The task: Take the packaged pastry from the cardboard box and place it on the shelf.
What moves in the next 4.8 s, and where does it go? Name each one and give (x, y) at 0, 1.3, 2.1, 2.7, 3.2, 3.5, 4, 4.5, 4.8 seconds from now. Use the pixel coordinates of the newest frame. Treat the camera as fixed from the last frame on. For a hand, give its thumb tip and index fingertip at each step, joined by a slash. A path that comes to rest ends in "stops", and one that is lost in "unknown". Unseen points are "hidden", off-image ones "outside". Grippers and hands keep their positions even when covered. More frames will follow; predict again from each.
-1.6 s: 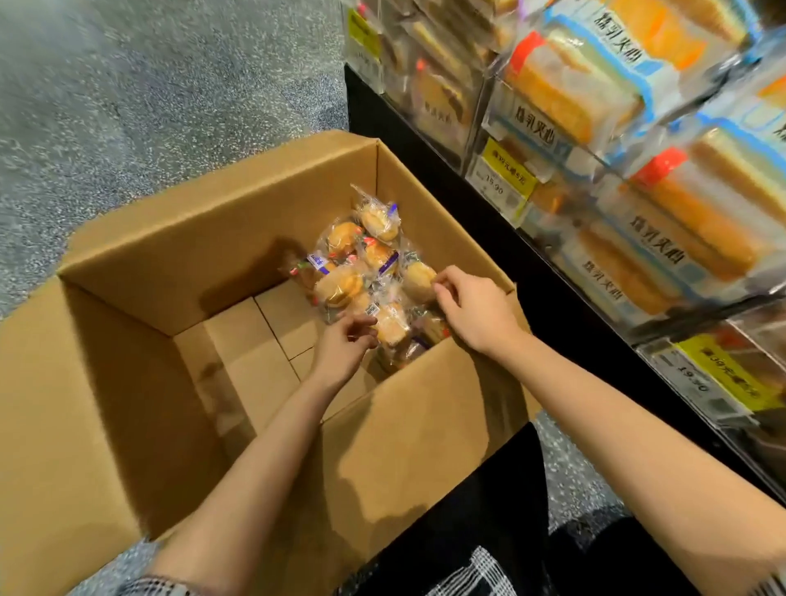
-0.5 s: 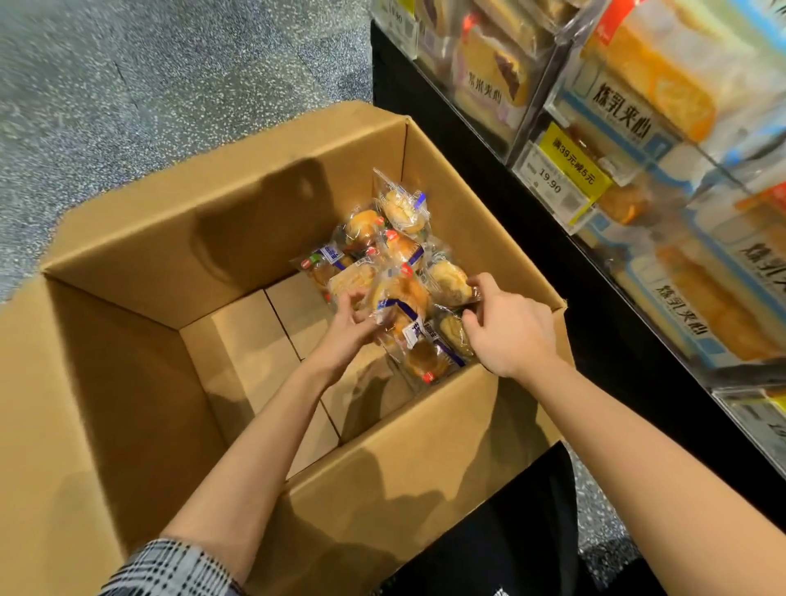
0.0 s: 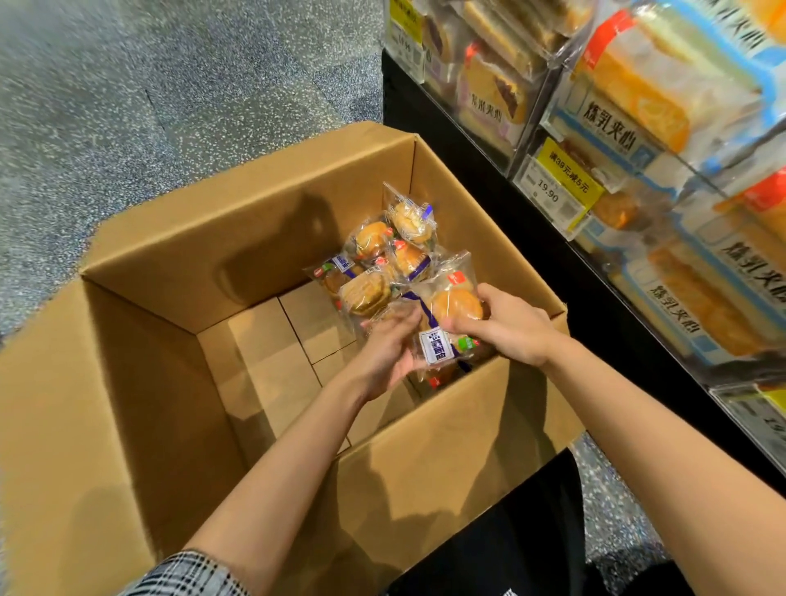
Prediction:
wrapped round pastry with purple stripe: (451, 311) (469, 289) (643, 334) hidden outside outside outside outside outside
wrapped round pastry with purple stripe: (365, 292) (345, 298) (499, 299) hidden hidden hidden hidden hidden hidden
left hand: (424, 315)/(440, 311) (345, 299)/(338, 295) (511, 361)/(470, 276) unknown
right hand: (435, 318)/(459, 310) (466, 296)/(496, 271) (628, 354)/(673, 330) unknown

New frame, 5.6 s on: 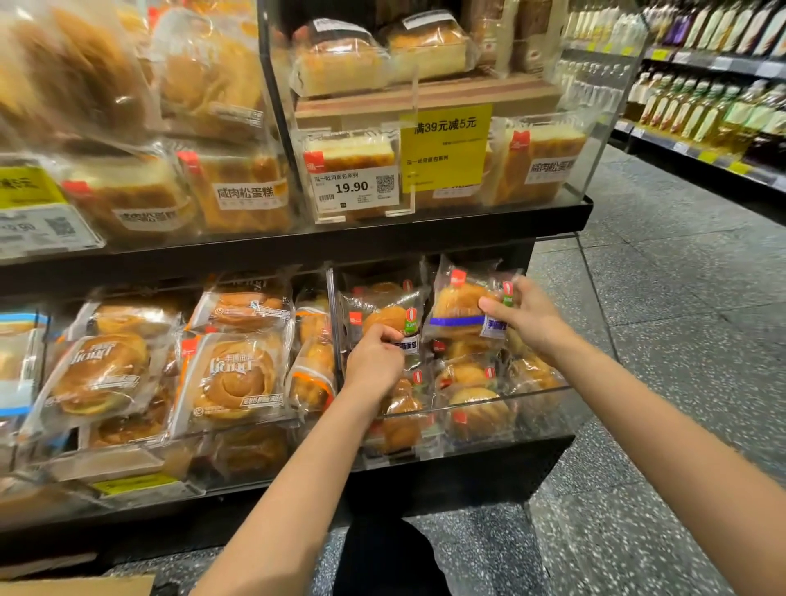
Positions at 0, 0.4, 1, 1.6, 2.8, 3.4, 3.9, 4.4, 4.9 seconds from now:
left hand: (392, 346)/(404, 334) (404, 336)/(413, 337) (408, 338)/(417, 340) (339, 396)/(362, 388) outside outside outside outside outside
right hand: (479, 302)/(491, 289) (480, 294)/(500, 281) (462, 320)/(486, 293) (387, 285)/(378, 292) outside outside outside outside outside

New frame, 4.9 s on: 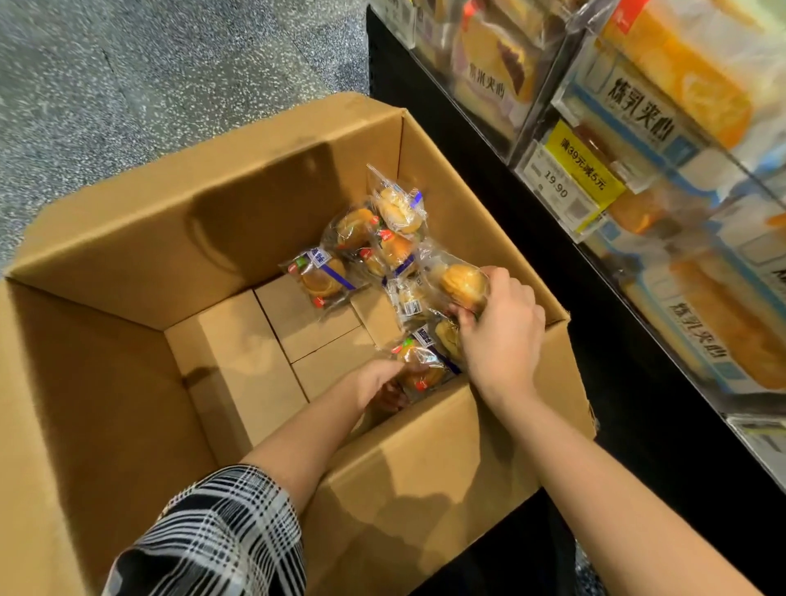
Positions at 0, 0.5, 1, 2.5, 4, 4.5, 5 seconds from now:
wrapped round pastry with purple stripe: (459, 284) (460, 285) (491, 299) outside hidden hidden hidden
wrapped round pastry with purple stripe: (420, 365) (388, 360) (380, 329) hidden outside hidden hidden
left hand: (431, 368)/(412, 388) (389, 371)/(374, 366) (376, 343)/(329, 283) unknown
right hand: (464, 302)/(483, 269) (465, 304)/(481, 269) (484, 319)/(528, 287) unknown

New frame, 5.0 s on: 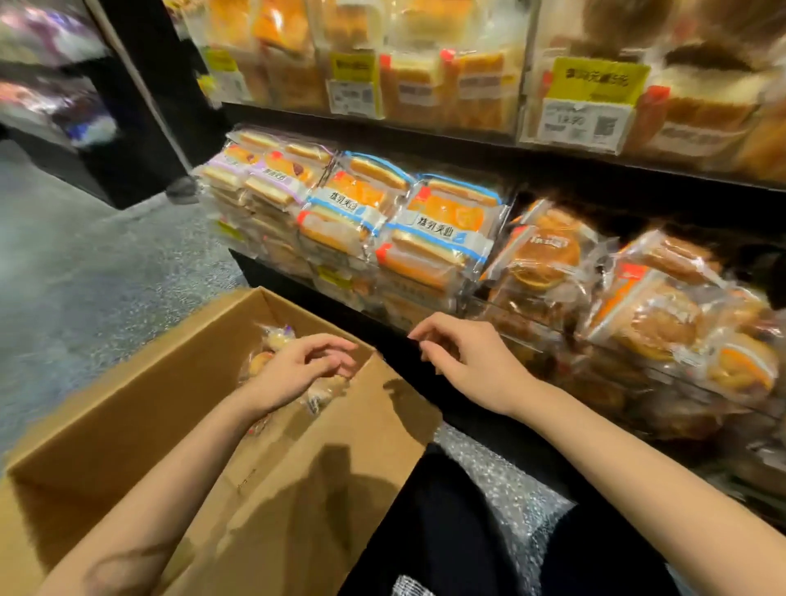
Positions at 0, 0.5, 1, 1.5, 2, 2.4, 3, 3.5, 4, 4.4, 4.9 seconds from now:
wrapped round pastry with purple stripe: (238, 403) (238, 403) (238, 403) (242, 404) (281, 407) (295, 379) (300, 364) (302, 366) (311, 343) (453, 318) outside
wrapped round pastry with purple stripe: (276, 339) (276, 339) (276, 339) (276, 339) (276, 339) (276, 339) (278, 348) (255, 358) (230, 330) (334, 304) (723, 317)
left hand: (338, 360)/(355, 352) (232, 441)/(238, 432) (252, 415)/(253, 429) (245, 419)/(239, 424) (274, 432)/(263, 420) (273, 388)/(274, 376) (271, 344)/(270, 341) (253, 378)/(234, 384) (227, 347)/(232, 338) (316, 314)/(347, 288) (755, 323)/(676, 296)
right hand: (421, 341)/(408, 339) (304, 376)/(301, 375) (298, 380)/(307, 377) (305, 376)/(313, 373) (285, 425)/(284, 371) (306, 391)/(314, 369) (306, 379)/(315, 354) (309, 381)/(318, 355) (308, 362)/(331, 329) (458, 339)/(483, 300) outside

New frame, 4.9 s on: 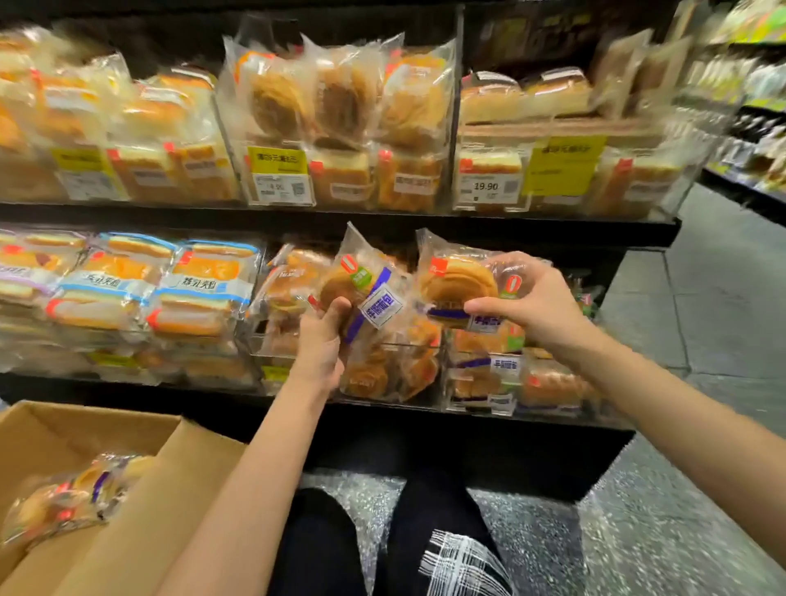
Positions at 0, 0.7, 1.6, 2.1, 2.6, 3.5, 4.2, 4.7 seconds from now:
wrapped round pastry with purple stripe: (461, 286) (574, 313) (558, 307) (558, 307) (558, 307) (558, 307) hidden hidden
wrapped round pastry with purple stripe: (361, 292) (511, 290) (576, 338) (576, 338) (576, 338) hidden hidden hidden
left hand: (354, 289)/(356, 288) (508, 293)/(493, 259) (583, 323)/(545, 321) (569, 345)/(556, 307) (511, 295)/(502, 272) (385, 322)/(405, 320) (74, 482)/(93, 468) (84, 536)/(103, 518)
right hand: (462, 307)/(475, 272) (562, 334)/(594, 293) (599, 291)/(595, 298) (576, 309)/(581, 302) (527, 293)/(531, 283) (425, 290)/(415, 296) (119, 429)/(110, 443) (124, 439)/(118, 442)

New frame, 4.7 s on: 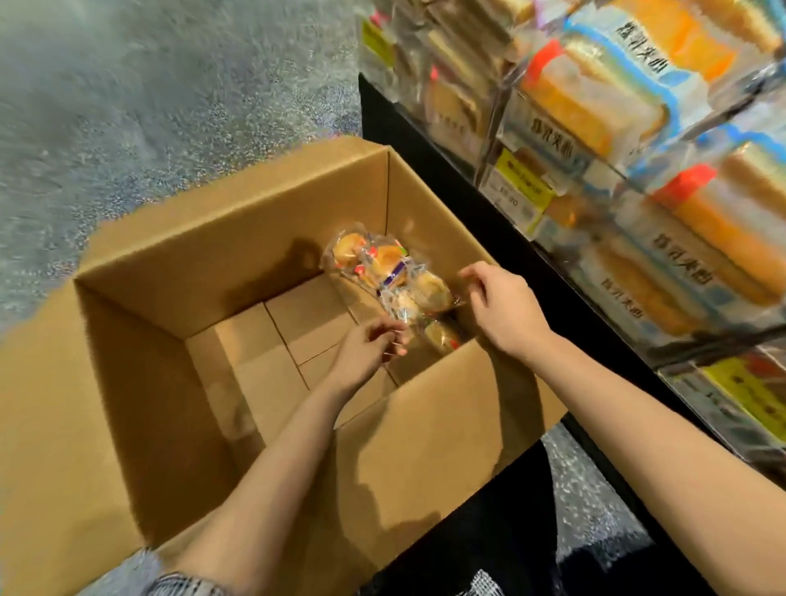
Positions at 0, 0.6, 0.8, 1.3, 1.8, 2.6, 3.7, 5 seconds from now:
wrapped round pastry with purple stripe: (430, 291) (438, 294) (438, 297) (421, 296) (433, 307) (455, 262) (601, 265) hidden
wrapped round pastry with purple stripe: (442, 335) (442, 335) (442, 335) (442, 335) (442, 334) (441, 333) (500, 276) hidden
left hand: (386, 335)/(404, 332) (442, 271)/(419, 288) (446, 270)/(414, 287) (412, 301)/(414, 287) (424, 303)/(415, 287) (444, 306)/(423, 326) (458, 271)/(455, 257) unknown
right hand: (470, 284)/(458, 276) (479, 287)/(467, 281) (478, 287)/(465, 280) (452, 288)/(461, 268) (426, 296)/(465, 232) (454, 261)/(472, 240) (612, 294)/(634, 245) unknown

